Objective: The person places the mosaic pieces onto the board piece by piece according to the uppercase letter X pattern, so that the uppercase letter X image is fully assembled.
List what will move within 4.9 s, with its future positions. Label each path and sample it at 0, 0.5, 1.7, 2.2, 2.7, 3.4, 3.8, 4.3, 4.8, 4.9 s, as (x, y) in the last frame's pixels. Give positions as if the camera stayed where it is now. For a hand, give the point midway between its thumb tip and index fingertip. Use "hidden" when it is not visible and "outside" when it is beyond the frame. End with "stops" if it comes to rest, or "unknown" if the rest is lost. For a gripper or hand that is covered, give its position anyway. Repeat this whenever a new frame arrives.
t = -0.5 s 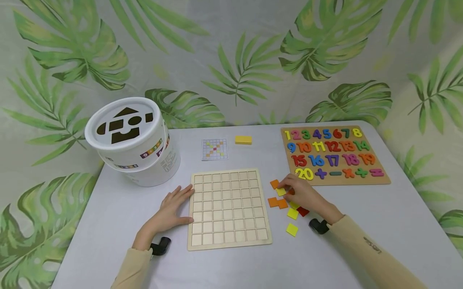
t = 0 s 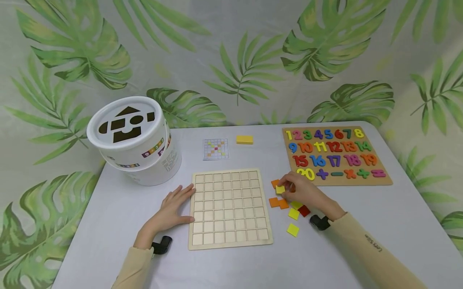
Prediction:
yellow square tile: (280, 189) (254, 178) (208, 186) stops
orange square tile: (276, 184) (276, 184) (276, 184) (276, 184) (276, 184) (263, 179) (248, 182) stops
right hand: (282, 190) (258, 178) (212, 186) (238, 174) (278, 181) (266, 179) (251, 181) (250, 179) (278, 187) (282, 191)

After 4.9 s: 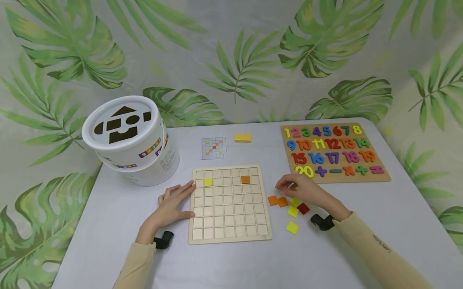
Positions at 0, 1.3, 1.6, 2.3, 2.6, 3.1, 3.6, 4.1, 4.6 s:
yellow square tile: (295, 202) (288, 198) (269, 187) (219, 190) stops
right hand: (281, 190) (289, 199) (270, 189) (222, 190) (221, 191) (221, 191) (255, 183) (273, 202) (270, 194)

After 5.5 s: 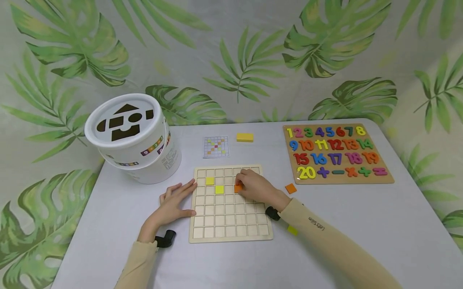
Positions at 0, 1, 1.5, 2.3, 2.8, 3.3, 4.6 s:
red square tile: hidden (301, 209) (295, 202) (230, 198) stops
orange square tile: (282, 201) (282, 201) (282, 201) (282, 201) (282, 201) hidden (224, 209)
right hand: (241, 189) (302, 208) (299, 202) (234, 198) (233, 198) (273, 195) (227, 209)

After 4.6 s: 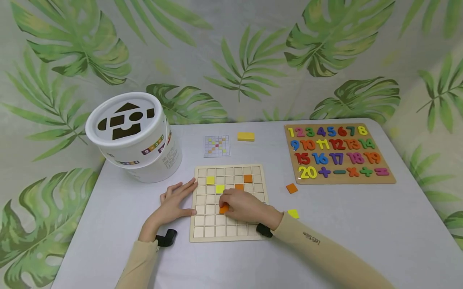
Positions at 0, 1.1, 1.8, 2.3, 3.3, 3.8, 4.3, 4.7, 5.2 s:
yellow square tile: (294, 214) hidden (286, 209) (245, 209) (241, 207) stops
orange square tile: (292, 189) (292, 189) (292, 189) (292, 189) (292, 189) (292, 189) (276, 191) (231, 208) (209, 220)
right hand: (228, 209) (275, 205) (287, 210) (248, 208) (258, 199) (295, 191) (279, 191) (235, 208) (213, 219)

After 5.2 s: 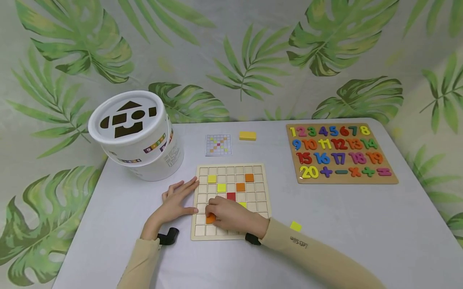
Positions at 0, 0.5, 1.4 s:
right hand: (214, 218) (228, 215) (291, 225)

